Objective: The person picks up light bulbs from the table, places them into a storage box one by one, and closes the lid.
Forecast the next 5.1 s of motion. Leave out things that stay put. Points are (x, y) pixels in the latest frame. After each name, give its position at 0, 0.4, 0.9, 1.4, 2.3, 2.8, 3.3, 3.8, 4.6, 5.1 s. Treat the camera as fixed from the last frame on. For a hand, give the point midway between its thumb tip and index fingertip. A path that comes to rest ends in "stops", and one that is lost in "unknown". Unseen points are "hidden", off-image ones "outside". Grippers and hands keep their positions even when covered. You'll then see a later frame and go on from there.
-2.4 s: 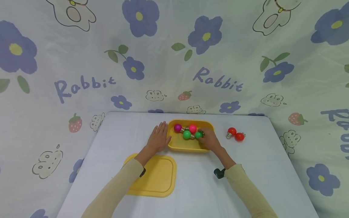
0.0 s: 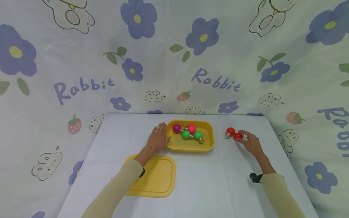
red light bulb: (238, 137) (239, 137) (240, 137) (241, 138) (232, 130) (216, 130) (198, 134) (187, 136) (179, 139) (179, 140)
right hand: (234, 136) (235, 138) (236, 137) (237, 138) (228, 130) (211, 130) (192, 133) (179, 136) (171, 138) (170, 139)

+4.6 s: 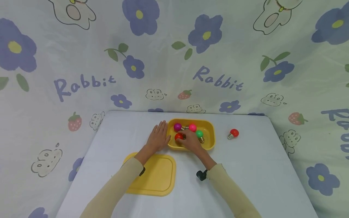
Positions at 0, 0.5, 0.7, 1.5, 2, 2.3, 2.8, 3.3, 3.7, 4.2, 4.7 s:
right hand: (171, 136) (171, 138) (171, 138) (171, 137) (183, 132) (197, 129) (218, 128) (227, 129) (229, 131) (228, 133) (229, 135)

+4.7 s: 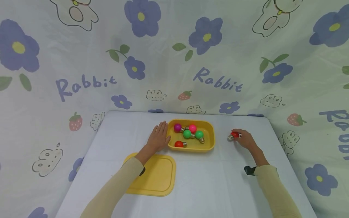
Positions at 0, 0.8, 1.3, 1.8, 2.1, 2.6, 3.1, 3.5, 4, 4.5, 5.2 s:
red light bulb: (234, 135) (225, 130) (213, 135) (206, 140) (204, 142) (200, 141) (198, 142) (198, 142) (198, 142) (198, 142) (199, 145)
right hand: (229, 136) (219, 130) (207, 136) (199, 141) (198, 143) (192, 143) stops

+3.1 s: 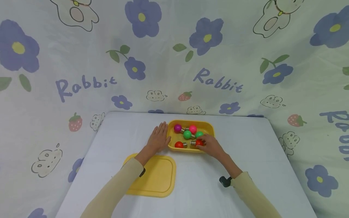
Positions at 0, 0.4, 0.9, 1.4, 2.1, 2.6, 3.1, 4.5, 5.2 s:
right hand: (190, 144) (190, 144) (191, 145) (190, 145) (191, 144) (191, 150) (178, 176) (169, 179) (171, 176)

